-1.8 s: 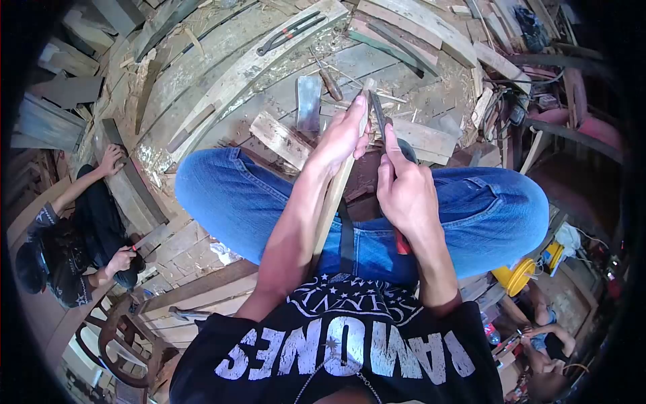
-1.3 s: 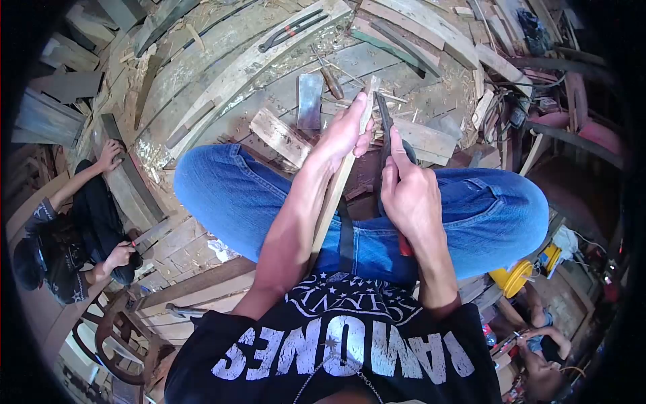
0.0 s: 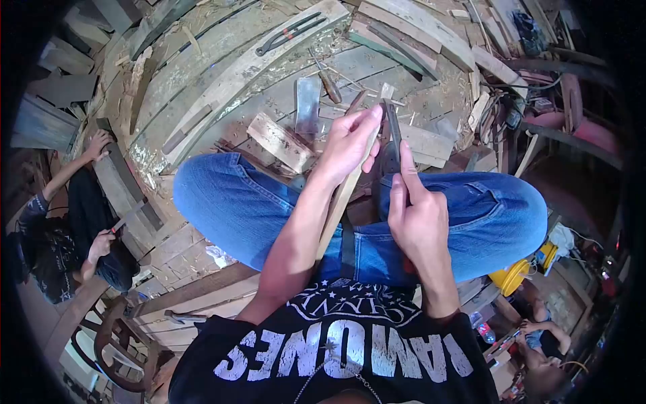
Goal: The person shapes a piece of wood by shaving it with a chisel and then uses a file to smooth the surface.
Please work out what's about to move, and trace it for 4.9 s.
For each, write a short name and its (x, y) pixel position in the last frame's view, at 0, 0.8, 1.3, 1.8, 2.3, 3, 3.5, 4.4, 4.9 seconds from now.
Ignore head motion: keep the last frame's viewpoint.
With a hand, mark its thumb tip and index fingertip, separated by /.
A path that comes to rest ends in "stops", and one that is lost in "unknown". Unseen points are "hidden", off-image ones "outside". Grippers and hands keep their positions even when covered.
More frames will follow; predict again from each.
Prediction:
tapered light wooden stick: (348, 184) (347, 182) (347, 182) (345, 184) (345, 186) (338, 194) (345, 202) (346, 195) (342, 196)
chisel with red and black handle: (401, 182) (398, 181) (398, 182) (394, 183) (393, 185) (376, 181) (411, 159) (390, 198) (388, 176)
left hand: (376, 108)/(386, 129) (374, 113)/(376, 111) (361, 103)/(380, 123) (368, 108)/(380, 123) (372, 108)/(379, 125) (360, 107)/(363, 113) (364, 127)/(374, 155) (368, 115)/(373, 141) (371, 113)/(375, 130)
right hand: (397, 181)/(406, 143) (395, 178)/(401, 143) (396, 177)/(401, 142) (393, 176)/(395, 144) (390, 179)/(395, 149) (372, 177)/(383, 148) (409, 149)/(418, 126) (383, 193)/(394, 161) (387, 166)/(395, 140)

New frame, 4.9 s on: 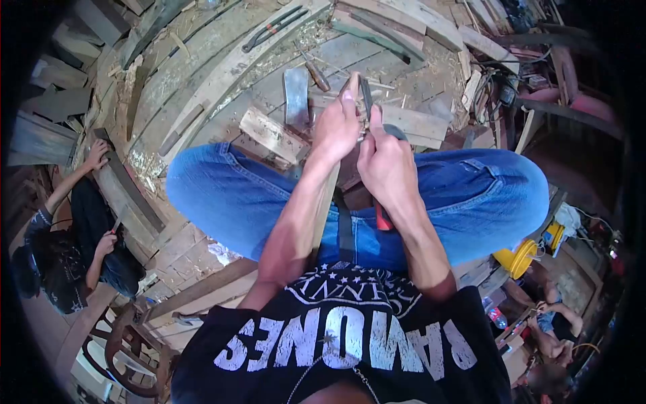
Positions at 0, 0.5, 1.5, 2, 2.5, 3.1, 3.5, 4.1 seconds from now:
tapered light wooden stick: (331, 177) (341, 175) (341, 176) (341, 181) (347, 206) (338, 162) (253, 92) (321, 78)
chisel with red and black handle: (374, 151) (384, 177) (376, 167) (379, 164) (411, 126) (414, 172) (547, 78) (552, 61)
left hand: (351, 91)/(359, 109) (361, 100)/(369, 121) (359, 99)/(364, 118) (363, 104)/(361, 119) (374, 136)/(371, 144) (352, 91)/(373, 106) unknown
right hand: (372, 141)/(378, 115) (383, 170)/(385, 140) (370, 168)/(378, 135) (373, 159)/(383, 130) (387, 126)/(399, 105) (394, 180)/(412, 129) (520, 101)/(505, 6) (528, 71)/(514, 34)

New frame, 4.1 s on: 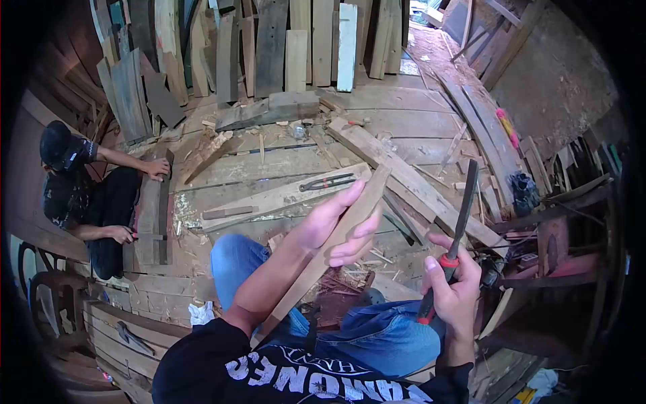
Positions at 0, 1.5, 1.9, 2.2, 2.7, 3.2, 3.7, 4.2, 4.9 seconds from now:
tapered light wooden stick: (328, 252) (346, 287) (349, 290) (350, 290) (351, 288) (350, 289) (350, 289) (351, 290) (319, 271)
left hand: (354, 174)/(354, 233) (388, 220)/(394, 278) (394, 227)/(397, 286) (394, 225)/(398, 283) (396, 226)/(399, 281) (396, 227)/(399, 280) (396, 228)/(399, 279) (397, 227)/(398, 280) (354, 188)/(371, 237)
right hand: (429, 260)/(433, 240) (416, 241)/(409, 227) (422, 241)/(415, 228) stops

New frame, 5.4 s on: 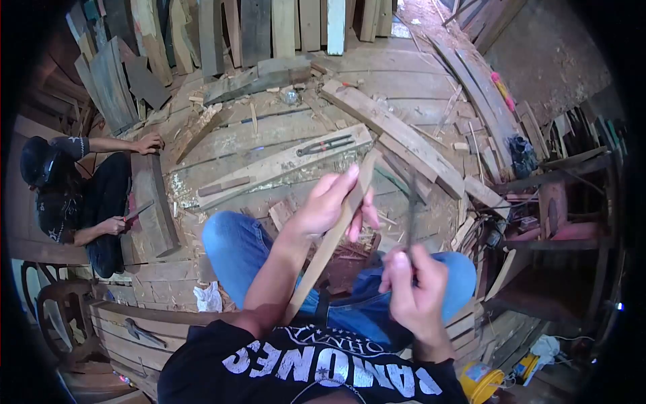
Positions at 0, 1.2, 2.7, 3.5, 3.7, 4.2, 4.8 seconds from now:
tapered light wooden stick: (332, 237) (330, 254) (331, 253) (332, 254) (332, 255) (334, 259) (327, 263)
chisel with red and black handle: (409, 247) (365, 260) (363, 257) (363, 260) (362, 260) (363, 264) (355, 259)
left hand: (352, 161)/(370, 200) (359, 196)/(357, 218) (360, 195)/(360, 218) (359, 198)/(362, 224) (358, 199)/(361, 226) (359, 203)/(365, 227) (354, 200)/(356, 222)
right hand: (402, 252)/(389, 259) (362, 261)/(369, 234) (360, 258)/(368, 231) (363, 263)/(371, 235) (360, 264)/(368, 234) (361, 267)/(368, 237) (354, 257)/(363, 231)

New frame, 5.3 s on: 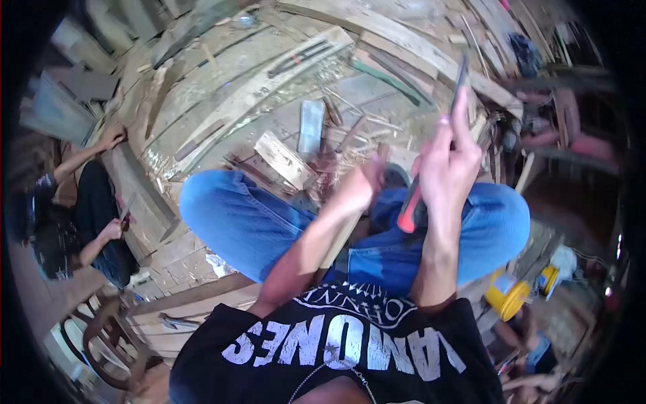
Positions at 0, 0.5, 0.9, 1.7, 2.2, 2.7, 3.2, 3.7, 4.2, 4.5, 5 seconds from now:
tapered light wooden stick: (352, 219) (345, 198) (339, 200) (348, 207) (348, 197) (346, 200) (337, 200) (348, 208) (350, 209) (348, 210) (344, 206)
chisel with red and black handle: (439, 143) (387, 198) (377, 202) (421, 172) (382, 202) (381, 207) (369, 197) (423, 186) (386, 217) (379, 215) (379, 204)
left hand: (378, 152)/(383, 177) (362, 127)/(377, 152) (359, 124)/(373, 147) (367, 140)/(378, 168) (368, 132)/(380, 153) (365, 129)/(373, 167) (353, 123)/(360, 161) (365, 144)/(375, 178) (365, 141)/(380, 179) (365, 140)/(375, 174) (360, 134)/(374, 164)
right hand: (440, 122)/(460, 96) (388, 201)/(390, 161) (378, 207)/(381, 168) (419, 159)/(432, 126) (382, 205)/(387, 168) (378, 216)/(387, 174) (367, 193)/(373, 157) (420, 180)/(432, 149) (381, 229)/(394, 186) (378, 215)/(385, 178) (375, 201)/(387, 163)

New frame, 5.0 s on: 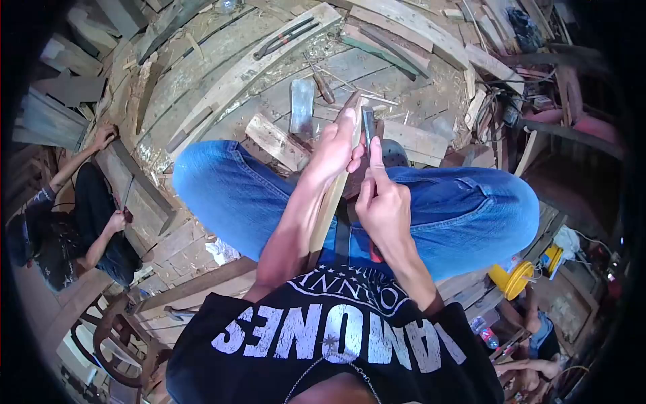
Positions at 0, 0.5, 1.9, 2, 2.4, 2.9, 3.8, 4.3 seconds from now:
right hand: (368, 180)/(378, 138) (366, 174)/(373, 138) (365, 208)/(385, 176) (370, 207)/(374, 187) (364, 195)/(360, 199) (360, 199)/(358, 201) (355, 202)/(354, 210) (358, 192)/(358, 196)

